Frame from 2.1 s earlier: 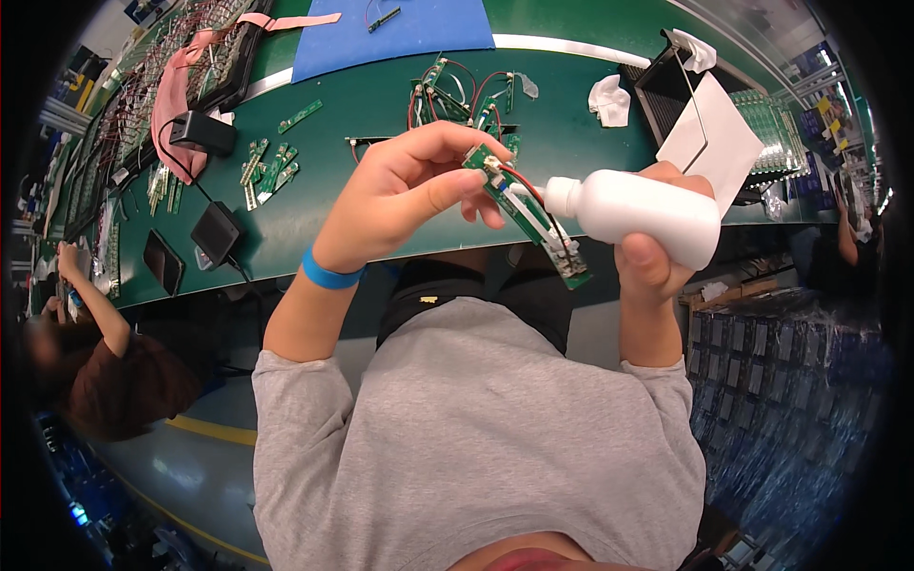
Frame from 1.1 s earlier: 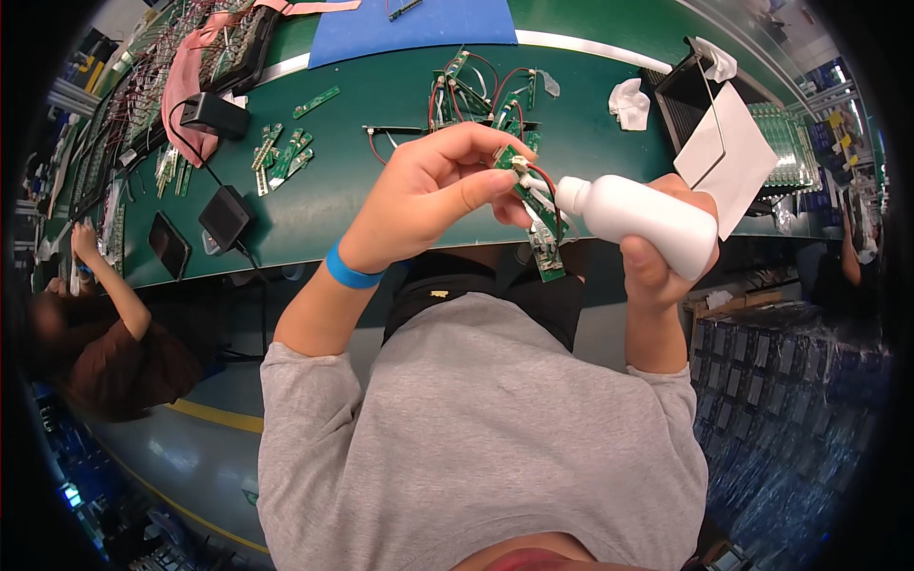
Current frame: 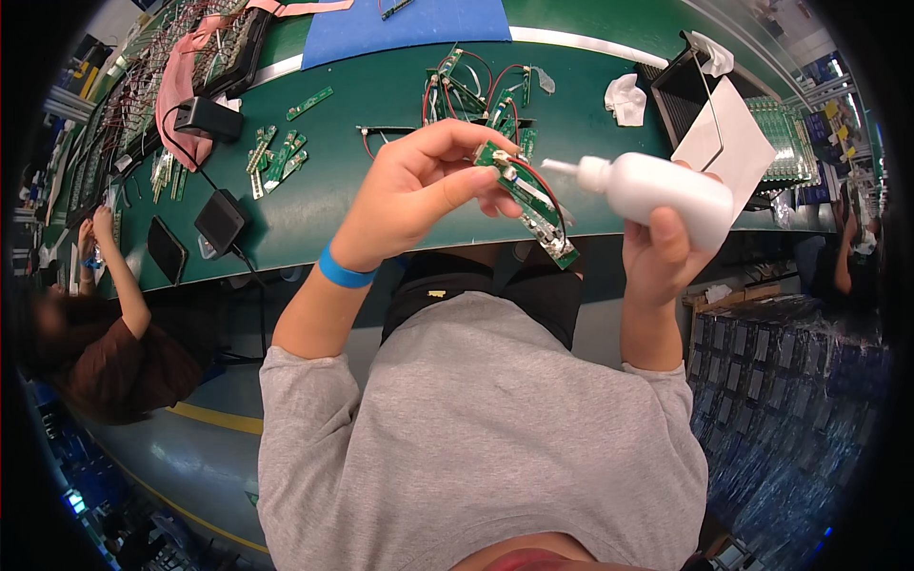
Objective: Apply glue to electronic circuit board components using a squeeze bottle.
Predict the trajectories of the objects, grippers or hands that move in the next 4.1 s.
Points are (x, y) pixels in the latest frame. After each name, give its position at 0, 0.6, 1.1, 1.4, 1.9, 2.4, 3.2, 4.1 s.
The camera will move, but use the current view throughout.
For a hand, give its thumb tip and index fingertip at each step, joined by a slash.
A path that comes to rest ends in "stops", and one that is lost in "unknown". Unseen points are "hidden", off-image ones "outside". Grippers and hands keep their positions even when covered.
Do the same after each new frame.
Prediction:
white squeeze glue bottle: (660, 197) (717, 178) (688, 199) (670, 206) (669, 217) (726, 256) (643, 302) (629, 295)
wired pair of green circuit boards: (528, 204) outside (425, 3) stops
wired pair of green circuit boards: (374, 137) (374, 137) (434, 123) (421, 134) (385, 163) (505, 244) (529, 282) (518, 282)
left hand: (492, 178)/(510, 149) outside (367, 141)/(360, 138) (357, 149)/(350, 147) (347, 128)/(361, 115) (418, 151)/(428, 142) (490, 205)/(493, 186) (489, 208)/(489, 190)
right hand: (656, 199)/(669, 172) (736, 182)/(715, 167) (714, 201)/(689, 177) (697, 196)/(667, 200) (698, 204)/(666, 211) (752, 270)/(718, 234) (586, 374)/(614, 286) (569, 349)/(603, 281)

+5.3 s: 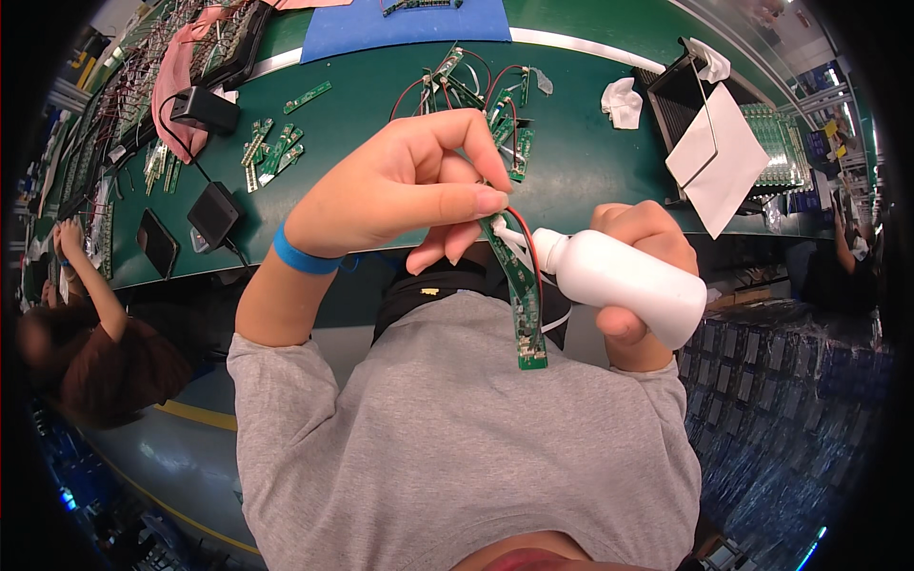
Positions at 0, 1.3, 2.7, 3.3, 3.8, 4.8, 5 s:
white squeeze glue bottle: (623, 283) (658, 184) (630, 195) (672, 222) (695, 176) (642, 156) (641, 156)
wired pair of green circuit boards: hidden (488, 238) (554, 168) (508, 114) (562, 155) (557, 179) (553, 178)
right hand: (566, 333)/(597, 267) (706, 166)/(649, 166) (677, 171)/(615, 186) (709, 219)/(665, 201) (690, 175)/(678, 156) (587, 162)/(597, 142) (581, 160)/(592, 141)

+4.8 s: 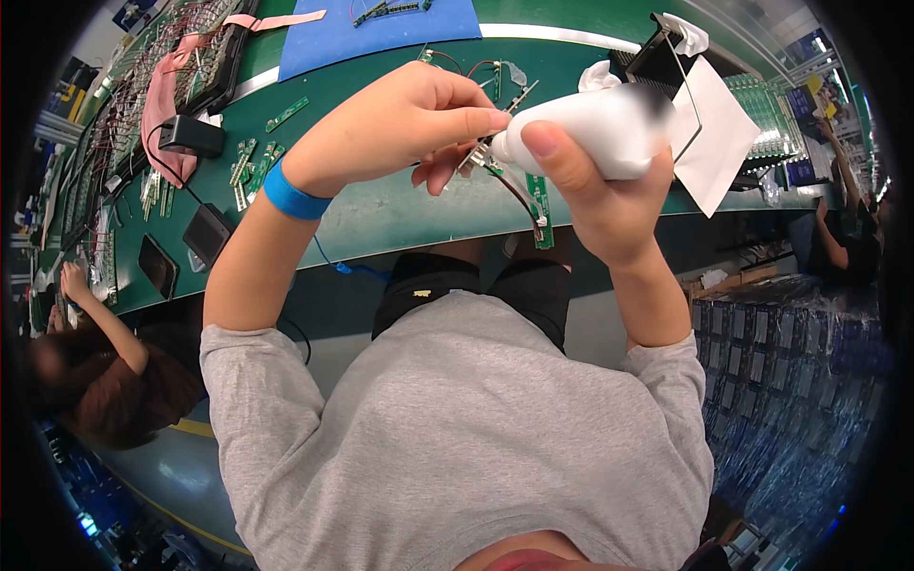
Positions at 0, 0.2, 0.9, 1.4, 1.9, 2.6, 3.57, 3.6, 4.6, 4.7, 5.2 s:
white squeeze glue bottle: (588, 133) (589, 133) (576, 127) (695, 140) (694, 182) (678, 196) (674, 218) (673, 219) (662, 219) (662, 219) (709, 227)
wired pair of green circuit boards: (507, 168) (503, 168) (501, 173) (425, 80) (310, 32) (327, 35) stops
wired pair of green circuit boards: (388, 145) (388, 145) (388, 145) (388, 145) (388, 145) (388, 145) (405, 135) (404, 137) (417, 129) (428, 128) (445, 145)
left hand: (507, 123)/(484, 149) (507, 123)/(484, 150) (499, 125)/(485, 148) (388, 44)/(396, 60) (304, 34)/(312, 40) (377, 125)/(362, 133) (415, 107)/(417, 93) (418, 109)/(419, 93) (393, 77)/(383, 70) (392, 82)/(381, 70) (380, 100)/(384, 92)
right hand: (525, 146)/(542, 125) (521, 146)/(537, 125) (523, 130)/(539, 119) (733, 131)/(686, 129) (722, 175)/(689, 175) (707, 186)/(674, 186) (698, 219)/(667, 192) (697, 220)/(667, 194) (683, 225)/(651, 190) (683, 226)/(650, 188) (748, 242)/(700, 204)

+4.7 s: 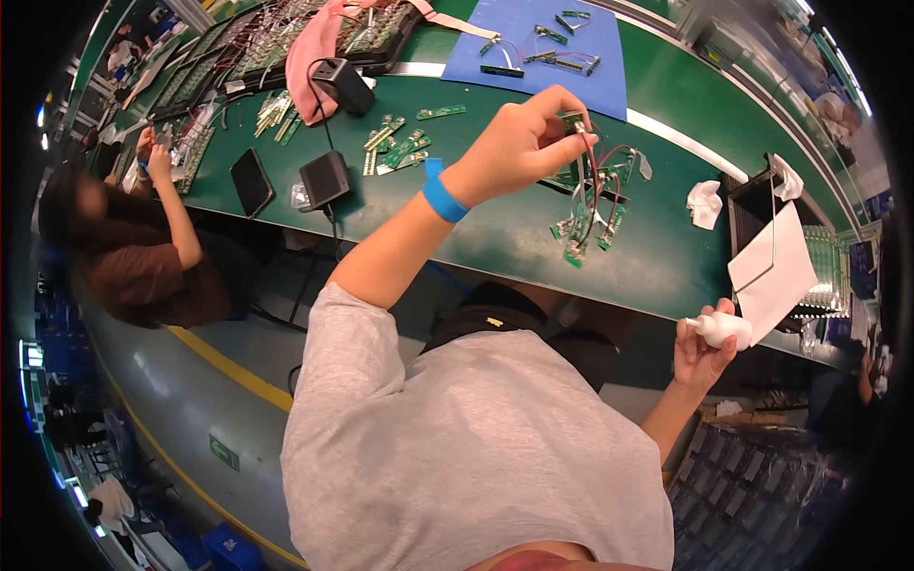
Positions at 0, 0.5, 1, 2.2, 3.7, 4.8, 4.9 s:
white squeeze glue bottle: (723, 330) (758, 343) (746, 345) (701, 347) (700, 339) (708, 297) (701, 292)
wired pair of green circuit boards: (583, 188) (605, 212) (618, 316) (623, 315) (624, 304) (623, 250) (624, 248)
left hand: (587, 144)/(581, 130) (600, 163)/(596, 156) (628, 240)/(631, 243) (639, 243)/(638, 251) (634, 240)/(631, 250) (626, 191)/(615, 209) (627, 187)/(616, 205)
right hand: (737, 340)/(722, 303) (781, 361)/(757, 325) (748, 358)/(751, 322) (657, 363)/(670, 329) (666, 350)/(675, 328) (744, 302)/(706, 288) (731, 294)/(694, 283)

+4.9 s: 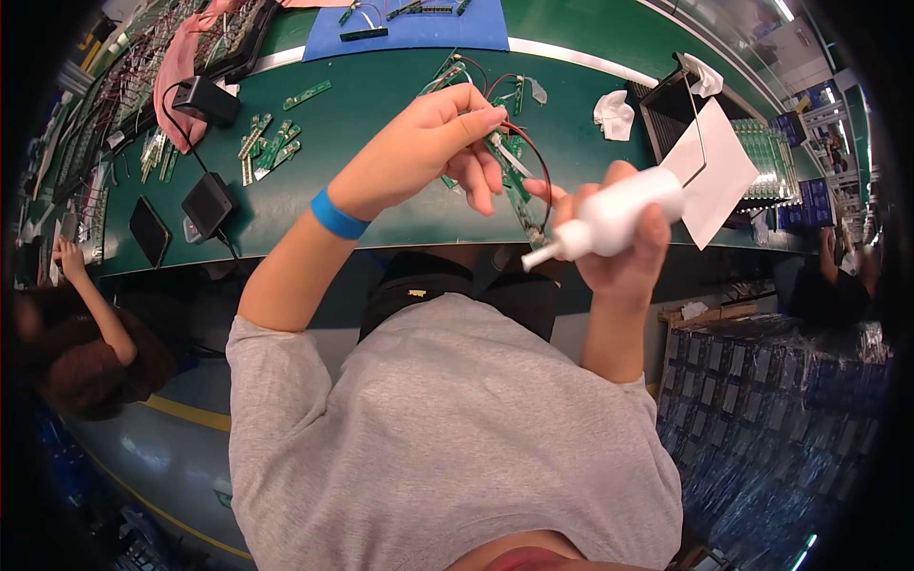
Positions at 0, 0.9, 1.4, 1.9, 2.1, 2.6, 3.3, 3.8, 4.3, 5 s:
white squeeze glue bottle: (624, 213) (628, 189) (643, 257) (663, 249) (644, 231) (618, 216) (615, 210) (656, 205) (700, 206) (656, 215)
wired pair of green circuit boards: (520, 183) (554, 166) (506, 162) (546, 203) (552, 218) (550, 219) (547, 219) (545, 215) (482, 88) outside
left hand: (500, 112)/(495, 137) (524, 205)/(536, 237) (481, 138)/(482, 149) (521, 173)/(515, 190) (535, 184)/(524, 202) unknown
right hand: (663, 208)/(613, 204) (662, 177)/(622, 172) (660, 260)/(636, 249) (643, 242)/(652, 237) (605, 221)/(630, 225) (574, 208)/(593, 206) (571, 201)/(586, 196) (643, 192)/(641, 186) (717, 197)/(703, 186) (666, 206)/(662, 205)

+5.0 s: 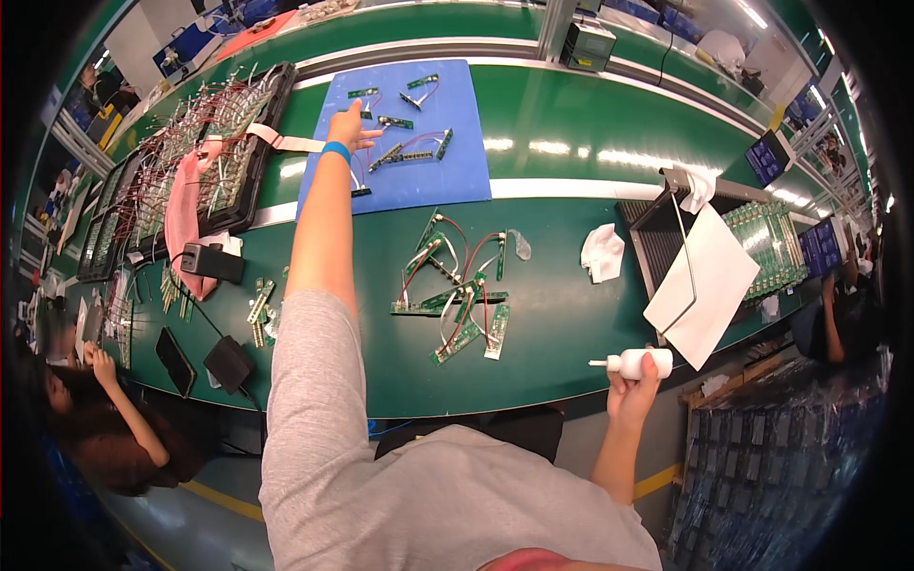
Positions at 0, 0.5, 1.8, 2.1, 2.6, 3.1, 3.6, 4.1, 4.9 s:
white squeeze glue bottle: (640, 364) (619, 381) (619, 444) (552, 482) (523, 454) (507, 438) (527, 423) (579, 377) (589, 378)
wired pair of green circuit boards: (420, 283) (422, 290) (417, 394) (466, 435) (463, 437) (458, 430) (458, 427) (465, 448) (459, 396)
left hand: (359, 99)/(362, 117) (415, 329)/(399, 307) (357, 355)/(373, 343) (411, 401)/(419, 395) (422, 403)/(426, 403) (419, 398)/(426, 399) (417, 397)/(421, 397) (408, 385)/(419, 365) (423, 391)/(457, 424)
right hand: (650, 355)/(648, 349) (634, 376)/(621, 379) (605, 448)/(616, 404) (503, 480)/(522, 458) (476, 459)/(490, 437) (452, 443)/(474, 421) (482, 424)/(500, 404) (619, 346)/(561, 367) (633, 351)/(578, 370)

